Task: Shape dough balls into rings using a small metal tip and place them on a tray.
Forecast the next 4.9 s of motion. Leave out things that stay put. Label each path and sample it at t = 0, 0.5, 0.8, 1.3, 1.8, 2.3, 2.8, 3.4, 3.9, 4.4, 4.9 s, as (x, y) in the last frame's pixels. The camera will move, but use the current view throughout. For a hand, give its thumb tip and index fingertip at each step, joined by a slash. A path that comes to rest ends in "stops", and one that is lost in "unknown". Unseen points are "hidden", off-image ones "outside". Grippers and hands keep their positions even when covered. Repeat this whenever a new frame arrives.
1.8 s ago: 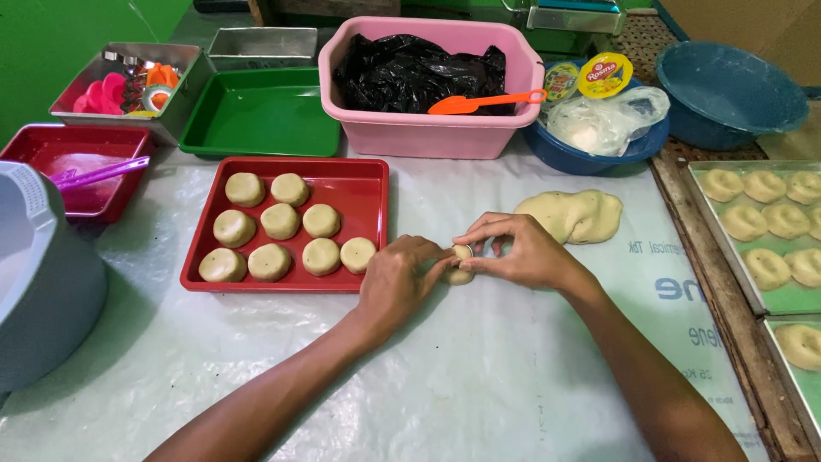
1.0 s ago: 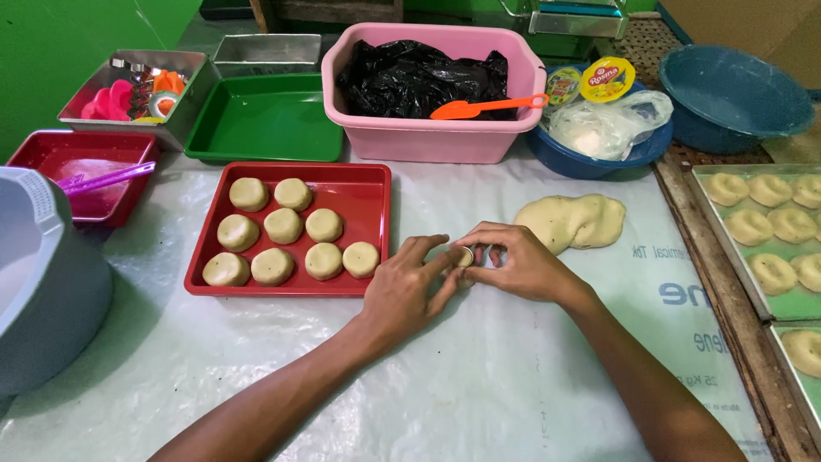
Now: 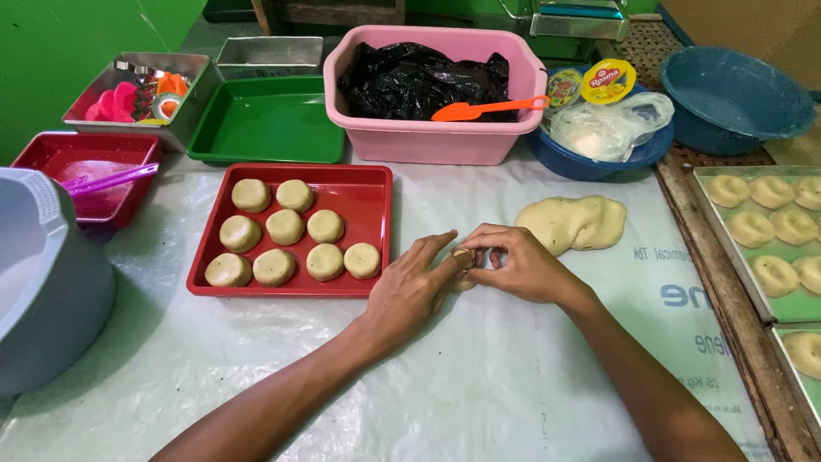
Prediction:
small metal piping tip: (463, 261) (463, 260) (464, 260) (465, 261) (465, 260) (463, 262) (464, 262) (470, 250) (486, 238) (483, 245) (486, 249)
left hand: (458, 268)/(466, 261) (456, 269)/(462, 263) (458, 272)/(467, 261) (461, 273)/(464, 256) (460, 274)/(460, 254) (457, 272)/(449, 257) (461, 272)/(446, 261) (463, 274)/(449, 258) (468, 291)/(459, 273) stops
right hand: (466, 276)/(456, 256) (470, 276)/(459, 253) (466, 276)/(453, 250) (464, 276)/(453, 250) (464, 277)/(456, 253) (464, 276)/(453, 254) (473, 275)/(454, 253) (466, 270)/(461, 240) (482, 255)/(485, 236) (483, 259)/(486, 247) (482, 259)/(479, 233)

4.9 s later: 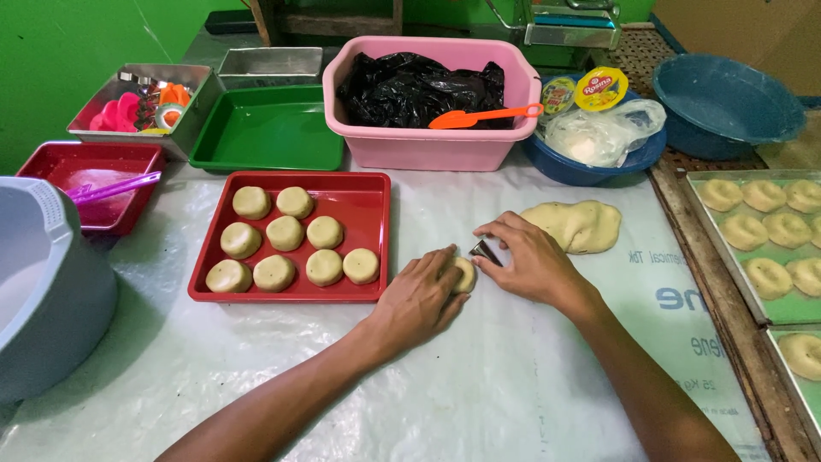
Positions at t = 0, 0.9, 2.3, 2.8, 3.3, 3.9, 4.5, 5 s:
round pale dough piece: (458, 275) (459, 274) (637, 229) outside outside outside outside outside
left hand: (464, 297)/(456, 277) (452, 273)/(448, 261) (604, 298)/(586, 229) (787, 454)/outside (784, 459)/outside (781, 458)/outside (774, 450)/outside (767, 446)/outside
right hand: (481, 263)/(478, 238) (471, 262)/(463, 262) (655, 237)/(645, 211) outside outside outside outside outside

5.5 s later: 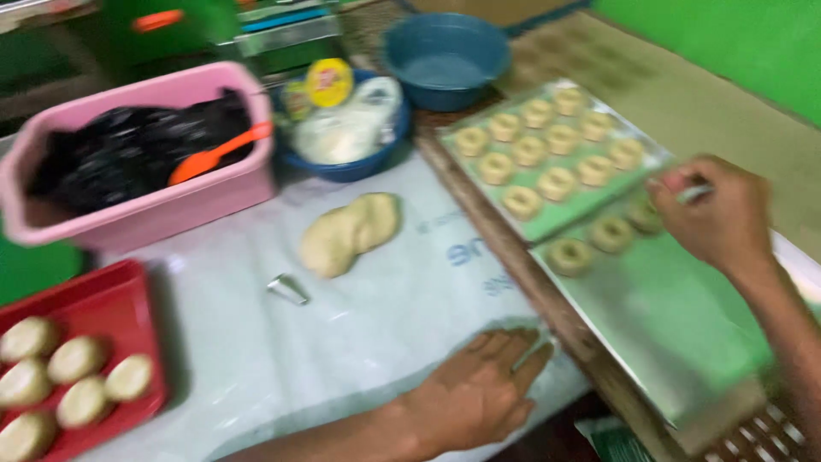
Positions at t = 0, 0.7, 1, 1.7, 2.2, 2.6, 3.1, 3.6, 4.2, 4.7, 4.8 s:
round pale dough piece: (28, 339) (28, 339) (28, 339) (2, 342) (12, 342) (23, 339) (35, 336) (29, 328) (198, 324) (223, 333) (233, 336)
left hand: (526, 400)/(547, 344) (270, 438)/(278, 399) (204, 402)/(195, 374) (158, 392)/(153, 382) (149, 397)/(145, 395) (160, 391)/(154, 395) (161, 392)/(155, 382) (127, 393)/(124, 365) (174, 332)/(190, 317) (243, 356)/(214, 306) (246, 359)/(230, 313)
right hand: (660, 187)/(675, 192) (315, 352)/(325, 339) (152, 366)/(161, 356) outside outside outside/(5, 340) (14, 366)/(4, 337) outside (194, 323)/(186, 302) (261, 310)/(248, 285) (270, 308)/(259, 283)

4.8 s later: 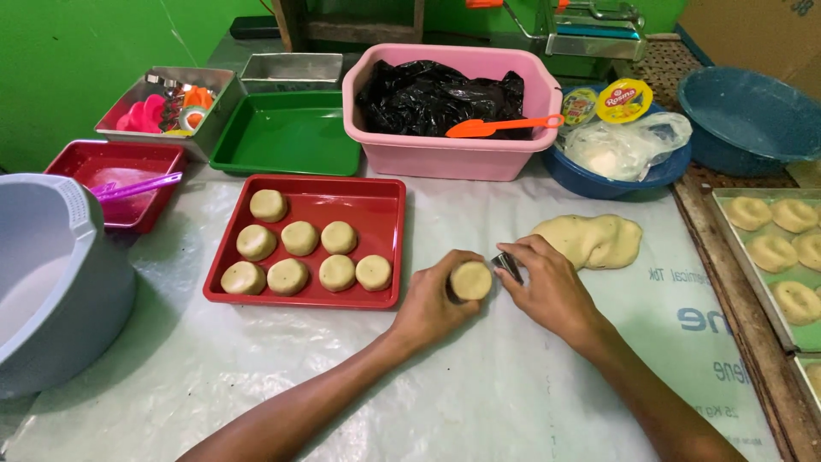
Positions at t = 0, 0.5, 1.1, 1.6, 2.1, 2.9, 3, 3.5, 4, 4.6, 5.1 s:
small metal piping tip: (507, 266) (513, 270) (498, 256) (484, 266) stops
left hand: (479, 304)/(485, 260) (480, 311)/(477, 270) (485, 310)/(476, 267) (481, 310)/(477, 269) (465, 279)/(476, 246) (476, 269)/(478, 260) (475, 269)/(477, 261) (476, 271)/(478, 264) (474, 274)/(476, 269) (475, 273)/(477, 269) (457, 262)/(472, 252)
right hand: (504, 272)/(502, 247) (507, 271)/(505, 258) (499, 264)/(497, 242) (485, 276)/(476, 263) (485, 275)/(483, 251) (486, 277)/(481, 253) (484, 277)/(479, 253) (483, 277)/(480, 258) (484, 280)/(480, 261) (482, 282)/(477, 261) (481, 287)/(475, 254)

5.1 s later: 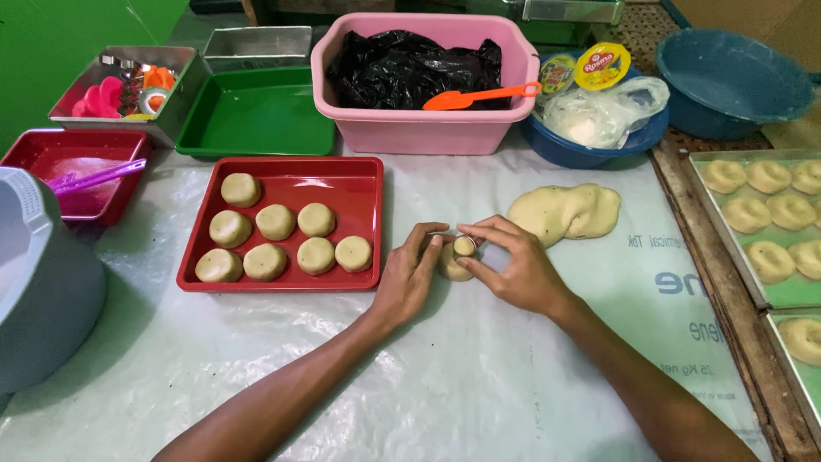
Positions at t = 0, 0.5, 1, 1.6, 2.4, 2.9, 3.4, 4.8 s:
small metal piping tip: (464, 248) (463, 249) (474, 233) (491, 227) (487, 229) (498, 257) (489, 269) (489, 261)
round pale dough piece: (455, 262) (455, 260) (459, 259) (463, 259) (461, 261) (461, 261) (460, 261) (466, 242)
left hand: (437, 240)/(452, 229) (464, 284)/(456, 231) (468, 282)/(458, 246) (471, 280)/(460, 261) (470, 281)/(456, 263) (465, 282)/(454, 262) (463, 282)/(455, 259) (458, 245)/(449, 211)
right hand: (462, 264)/(456, 230) (460, 260)/(454, 235) (472, 240)/(474, 218) (488, 227)/(495, 209) (482, 233)/(490, 215) (495, 249)/(496, 236) (492, 256)/(490, 255) (473, 241)/(482, 221)

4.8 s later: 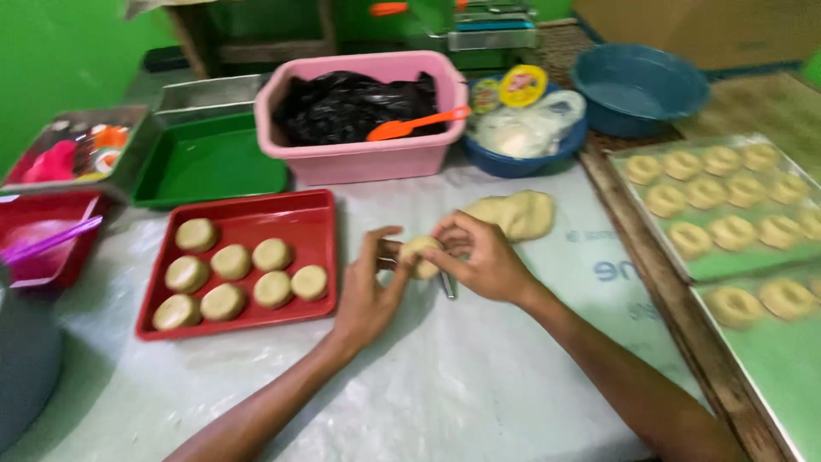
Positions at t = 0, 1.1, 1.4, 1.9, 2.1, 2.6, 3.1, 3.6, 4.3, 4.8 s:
round pale dough piece: (421, 257) outside outside outside outside outside outside hidden hidden hidden
left hand: (412, 260)/(400, 229) (811, 410)/outside (807, 419)/(818, 396) (782, 406)/(797, 398) (789, 413)/(810, 398) (734, 419)/(770, 398) (533, 370)/(550, 333) (373, 309)/(379, 283) (342, 293)/(326, 293) (343, 301)/(344, 265)
right hand: (426, 255)/(433, 235) outside outside outside outside outside (671, 217)/(661, 207) (404, 283)/(398, 275) (204, 240)/(221, 228) (156, 240)/(196, 233)

